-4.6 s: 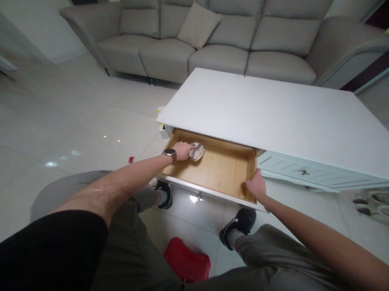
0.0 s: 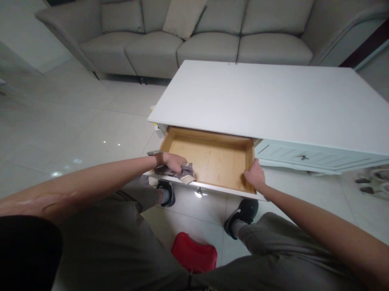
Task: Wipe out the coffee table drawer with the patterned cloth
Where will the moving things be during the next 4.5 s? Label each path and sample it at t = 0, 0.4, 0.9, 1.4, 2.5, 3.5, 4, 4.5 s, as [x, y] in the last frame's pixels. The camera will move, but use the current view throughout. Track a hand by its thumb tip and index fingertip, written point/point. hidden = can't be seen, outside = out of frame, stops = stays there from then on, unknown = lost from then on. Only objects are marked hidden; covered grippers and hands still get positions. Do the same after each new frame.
purple and cream patterned cloth: [181, 171] [226, 182] [186, 171] [226, 181] [211, 140] [203, 148] [249, 139] [246, 169]
left hand: [181, 176]/[185, 177] [222, 190]/[226, 184] [180, 177]/[185, 174] [226, 191]/[230, 185] [195, 132]/[210, 132] [192, 136]/[202, 127] [202, 155]/[206, 152] [181, 188]/[186, 187]
right hand: [248, 170]/[251, 164] [248, 171]/[251, 164] [248, 171]/[251, 164] [249, 171]/[251, 164] [241, 142]/[228, 145] [208, 152]/[210, 137] [255, 145]/[258, 135] [256, 178]/[245, 168]

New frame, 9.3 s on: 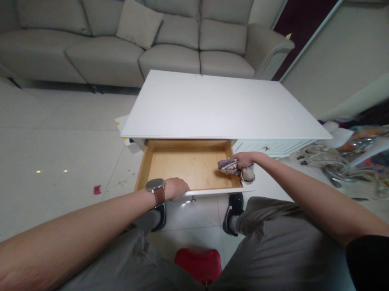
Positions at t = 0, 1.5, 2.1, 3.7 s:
purple and cream patterned cloth: [235, 168] [236, 168] [208, 169] [231, 180]
right hand: [241, 169]/[237, 169] [241, 166]/[236, 168] [210, 172]/[203, 172] [234, 180]/[227, 183]

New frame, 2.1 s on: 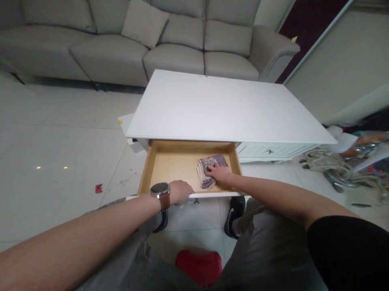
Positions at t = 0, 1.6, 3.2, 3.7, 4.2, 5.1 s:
purple and cream patterned cloth: [211, 171] [235, 183] [147, 157] [176, 156] [207, 156] [178, 162]
right hand: [213, 174]/[206, 174] [238, 183]/[230, 186] [151, 158]/[148, 157] [179, 164]/[172, 157] [211, 159]/[204, 156] [178, 167]/[173, 167]

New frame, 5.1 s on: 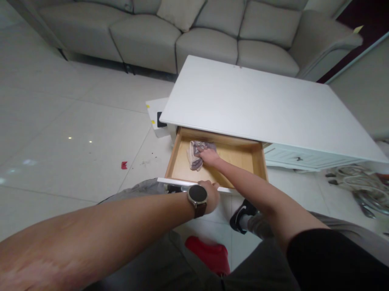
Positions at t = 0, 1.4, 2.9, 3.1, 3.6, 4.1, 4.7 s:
purple and cream patterned cloth: [201, 154] [197, 156] [228, 181] [202, 177] [226, 183] [261, 195] [254, 170]
wooden drawer with white front: [216, 161] [216, 161] [216, 161] [216, 161] [216, 161] [217, 162] [219, 151]
left hand: [212, 196]/[214, 195] [210, 201]/[212, 197] [212, 207]/[213, 207] [217, 216]/[215, 216] [209, 209]/[208, 208] [182, 188]/[187, 185] [192, 160]/[187, 160]
right hand: [201, 158]/[196, 157] [202, 160]/[193, 159] [233, 183]/[217, 183] [208, 181]/[195, 181] [233, 186]/[225, 187] [275, 204]/[258, 193] [259, 186]/[253, 173]

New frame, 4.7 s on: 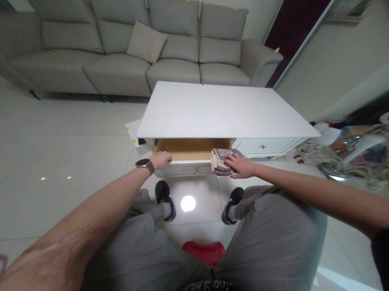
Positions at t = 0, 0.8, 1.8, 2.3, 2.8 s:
purple and cream patterned cloth: [225, 162] [211, 160] [216, 157] [243, 157] [233, 162]
right hand: [231, 174]/[225, 165] [213, 163]/[208, 152] [220, 162]/[214, 151] [245, 160]/[243, 151] [222, 162]/[223, 164]

